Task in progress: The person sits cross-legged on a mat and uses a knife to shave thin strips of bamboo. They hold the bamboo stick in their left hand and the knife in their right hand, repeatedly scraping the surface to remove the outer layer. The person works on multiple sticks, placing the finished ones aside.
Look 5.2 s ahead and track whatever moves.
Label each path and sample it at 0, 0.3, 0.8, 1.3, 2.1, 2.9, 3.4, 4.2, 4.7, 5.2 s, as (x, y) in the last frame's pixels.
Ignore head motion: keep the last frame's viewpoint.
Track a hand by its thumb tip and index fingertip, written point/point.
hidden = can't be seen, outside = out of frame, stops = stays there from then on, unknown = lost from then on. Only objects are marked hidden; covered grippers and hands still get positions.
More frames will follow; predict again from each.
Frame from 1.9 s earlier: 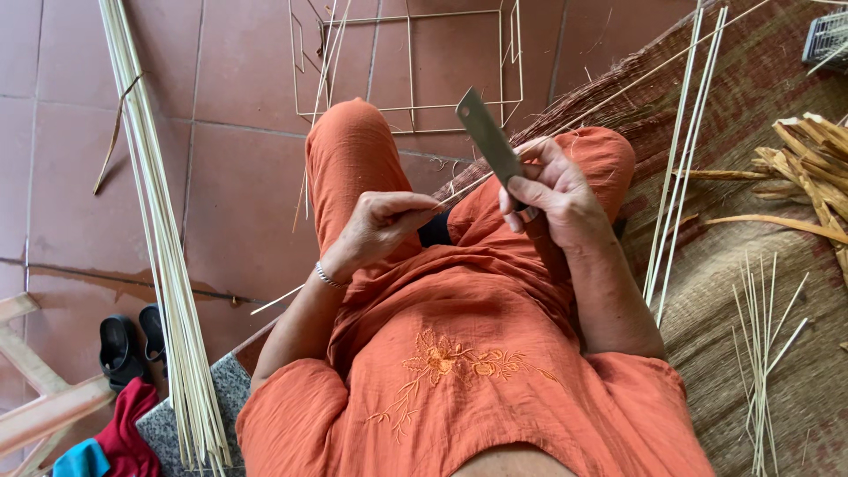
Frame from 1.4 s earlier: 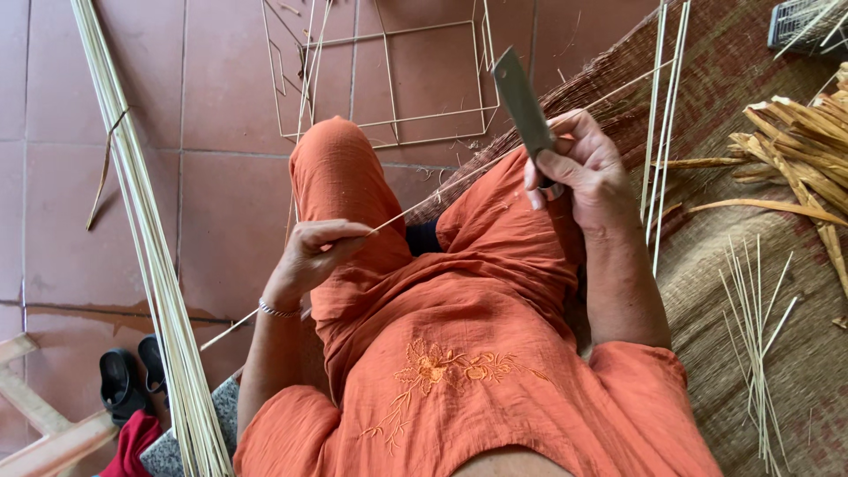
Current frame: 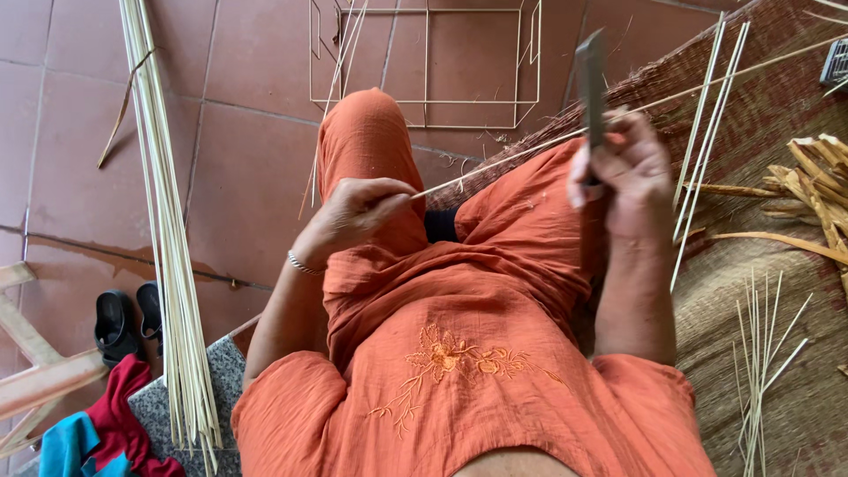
cleaver knife with wooden handle: (594, 138) (535, 159) (528, 170) (561, 151) (582, 139) (681, 76) (690, 108) (699, 137) (676, 134) (689, 131)
thin shaved bamboo strip: (543, 146) (507, 150) (522, 168) (518, 162) (533, 158) (268, 147) (288, 25) outside outside hidden
pale bamboo stick: (697, 119) (697, 119) (697, 119) (697, 119) (697, 119) (697, 119) (697, 119) (697, 119) (755, 1) outside
left hand: (408, 201)/(413, 193) (438, 198)/(443, 191) (428, 211)/(436, 201) (387, 217)/(396, 203) (389, 222)/(395, 213) (256, 190)/(260, 186) (286, 43)/(284, 41) (320, 18)/(316, 20) (314, 22)/(313, 20) (293, 29)/(296, 22)
right hand: (592, 139)/(594, 134) (544, 170)/(539, 139) (534, 174)/(531, 163) (564, 157)/(564, 147) (586, 149)/(586, 142) (692, 69)/(682, 56) (595, 108)/(606, 76) (670, 158)/(687, 162) (649, 158)/(664, 165) (658, 151)/(662, 152)

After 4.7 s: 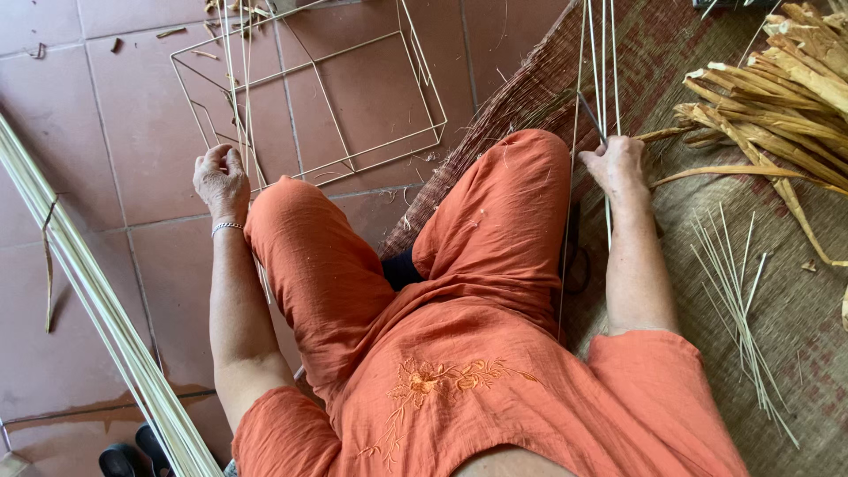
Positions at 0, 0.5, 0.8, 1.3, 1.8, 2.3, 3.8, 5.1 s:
cleaver knife with wooden handle: (599, 130) (608, 130) (603, 155) (504, 166) (510, 188) (477, 234) (437, 277) (453, 270)
pale bamboo stick: (575, 139) (591, 167) (535, 182) (166, 267) (215, 289) (267, 293) (130, 425) (214, 390)
left hand: (232, 144)/(230, 142) (211, 165)/(212, 159) (301, 189)/(304, 172) (216, 235)/(231, 229) (143, 285)/(160, 277) (206, 284)/(227, 282) (392, 260)/(392, 251) (395, 265)/(385, 262)
right hand: (583, 158)/(599, 160) (587, 155)/(591, 154) (561, 184)/(555, 185) (489, 193)/(484, 163) (528, 175)/(494, 149) (495, 217)/(458, 201) (461, 267)/(407, 249) (472, 264)/(399, 253)

